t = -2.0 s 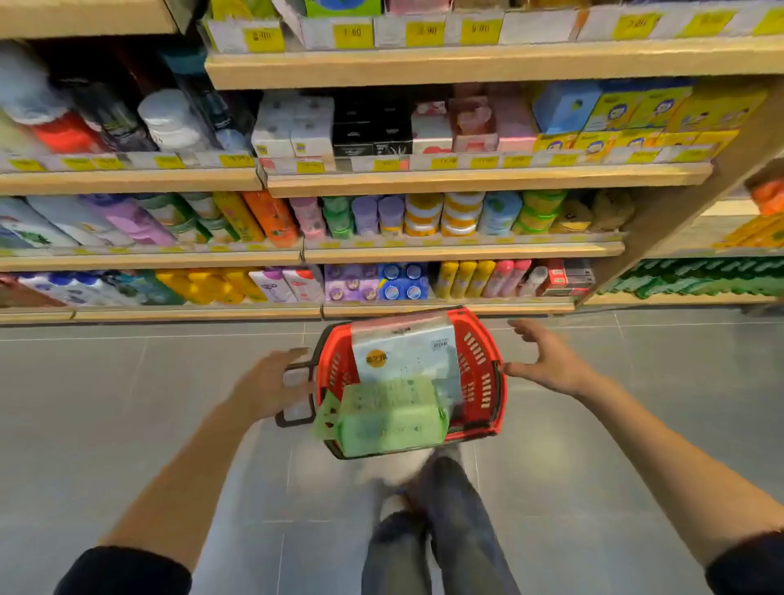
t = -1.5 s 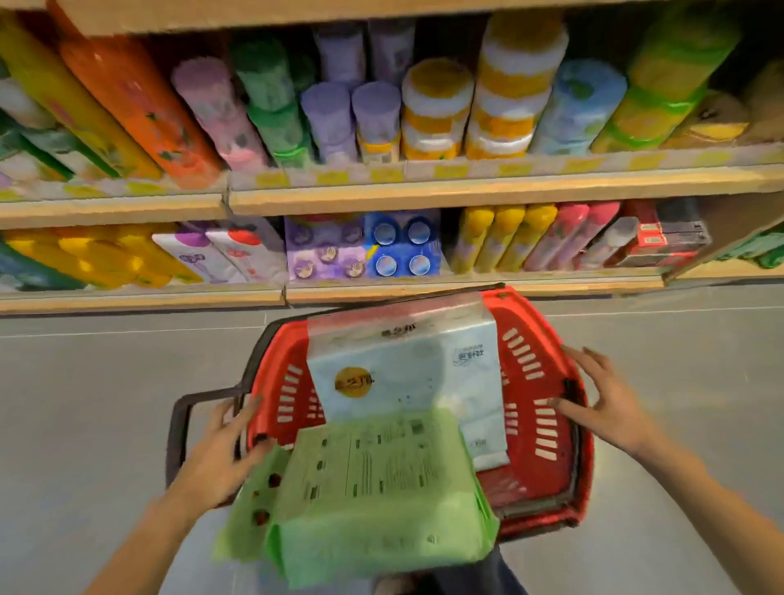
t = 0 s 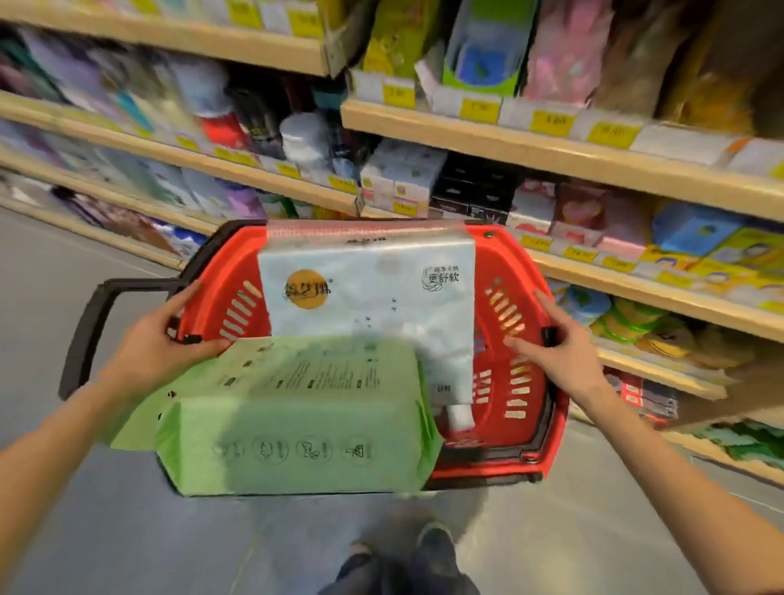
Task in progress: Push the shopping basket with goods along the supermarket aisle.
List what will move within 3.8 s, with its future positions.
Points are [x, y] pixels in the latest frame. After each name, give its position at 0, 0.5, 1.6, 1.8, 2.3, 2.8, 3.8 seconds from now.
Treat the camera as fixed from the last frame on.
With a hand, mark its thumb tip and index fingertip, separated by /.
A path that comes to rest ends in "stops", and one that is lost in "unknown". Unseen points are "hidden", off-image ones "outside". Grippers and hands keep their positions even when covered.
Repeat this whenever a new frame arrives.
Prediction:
red shopping basket: [374, 356] [123, 355] outside outside outside outside outside
green avocado-print tissue pack: [294, 417] [5, 489] outside outside outside outside outside
light blue tissue pack: [370, 301] [84, 277] outside outside outside outside outside
left hand: [231, 344]/[201, 281] outside outside outside outside outside outside
right hand: [507, 346]/[529, 290] [314, 243]/[333, 158] outside outside outside outside outside

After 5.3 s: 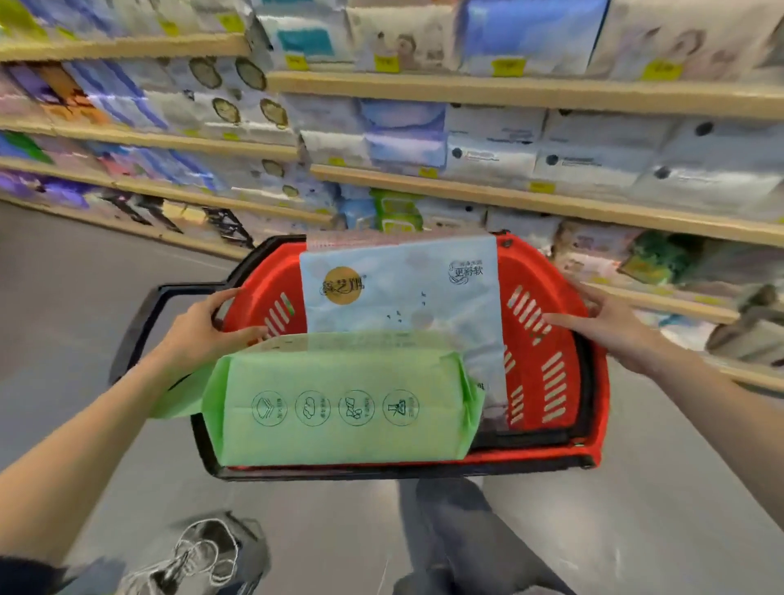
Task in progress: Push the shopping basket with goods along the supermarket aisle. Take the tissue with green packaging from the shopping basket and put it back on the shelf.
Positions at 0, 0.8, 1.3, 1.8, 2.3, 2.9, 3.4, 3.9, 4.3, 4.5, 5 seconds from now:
red shopping basket: [410, 356] [474, 323] [476, 333] [472, 329] [467, 321] stops
green avocado-print tissue pack: [341, 399] [430, 345] [444, 350] [443, 347] [442, 337] [438, 337] [430, 332] [450, 294] [463, 297] [477, 269] [560, 37]
light blue tissue pack: [402, 301] [474, 297] [478, 312] stops
left hand: [268, 333]/[245, 292] [399, 301]/[389, 277] [420, 314]/[410, 292] [419, 312]/[408, 291] [411, 314]/[411, 296] [398, 349]/[384, 327] [390, 352]/[379, 338] [426, 318]/[408, 292] [449, 312]/[441, 275] [461, 284]/[454, 242] [517, 77]/outside
right hand: [537, 315]/[550, 281] [558, 329]/[582, 312] [545, 339]/[564, 329] [542, 335]/[561, 324] [513, 342]/[530, 327] [449, 382]/[423, 340] [441, 361]/[422, 323] [459, 300]/[473, 273] [479, 311]/[488, 284] [493, 285]/[508, 256] [574, 73]/outside

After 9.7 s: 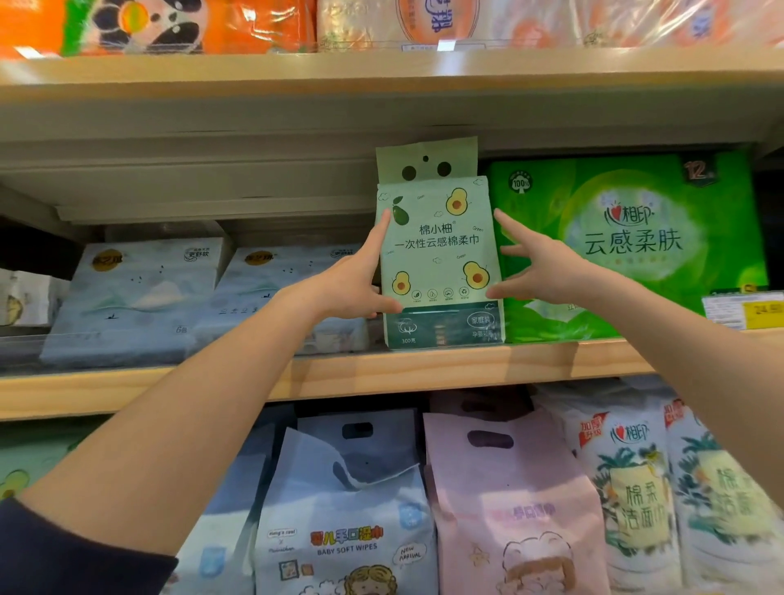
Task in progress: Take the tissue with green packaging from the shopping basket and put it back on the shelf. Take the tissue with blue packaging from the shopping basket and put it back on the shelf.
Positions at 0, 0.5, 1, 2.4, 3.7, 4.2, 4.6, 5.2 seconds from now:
left hand: [400, 306]/[389, 205] [394, 321]/[378, 203] outside/[360, 455] unknown
right hand: [486, 296]/[497, 205] [517, 320]/[525, 214] outside/[597, 436] unknown

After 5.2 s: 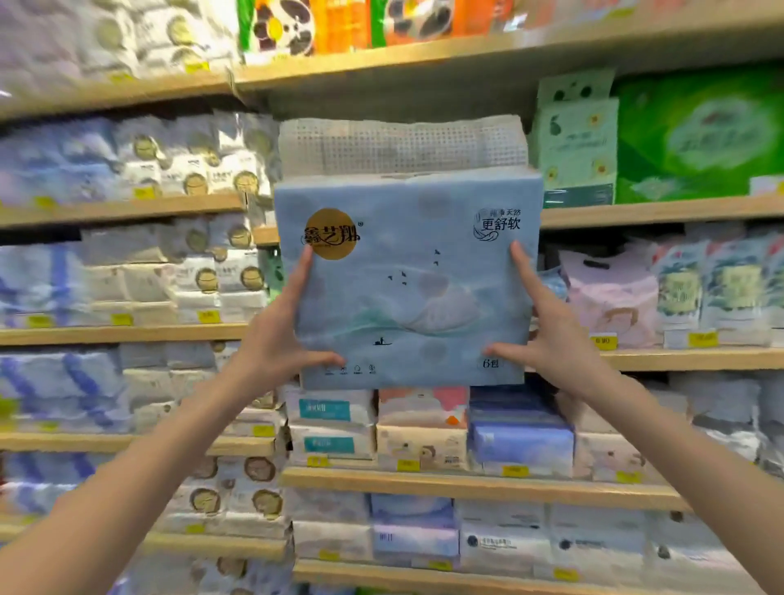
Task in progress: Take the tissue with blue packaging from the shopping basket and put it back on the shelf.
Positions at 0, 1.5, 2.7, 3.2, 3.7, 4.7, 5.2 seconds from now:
light blue tissue pack: [410, 276] [439, 114] [464, 164] stops
left hand: [349, 360]/[309, 240] [409, 170]/[378, 93] [425, 201]/[416, 136] [426, 203]/[419, 140] [426, 201]/[420, 138] [433, 196]/[421, 131] [432, 196]/[419, 136]
right hand: [483, 351]/[514, 240] [490, 160]/[516, 77] [510, 188]/[517, 130] [516, 191]/[518, 132] [511, 187]/[518, 128] [510, 188]/[520, 135] [508, 187]/[519, 138]

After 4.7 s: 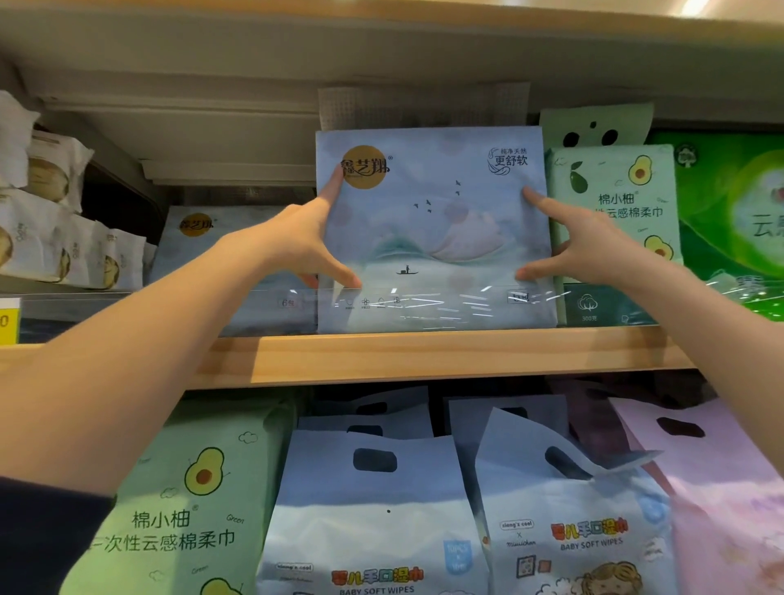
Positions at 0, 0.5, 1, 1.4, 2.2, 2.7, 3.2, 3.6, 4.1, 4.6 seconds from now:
left hand: [365, 283]/[344, 160] [364, 281]/[340, 169] [361, 281]/[338, 168] [350, 258]/[328, 168] [381, 280]/[356, 222] outside unknown
right hand: [512, 275]/[524, 185] [510, 273]/[522, 189] [511, 266]/[526, 184] [518, 242]/[534, 183] [576, 288]/[569, 229] outside unknown

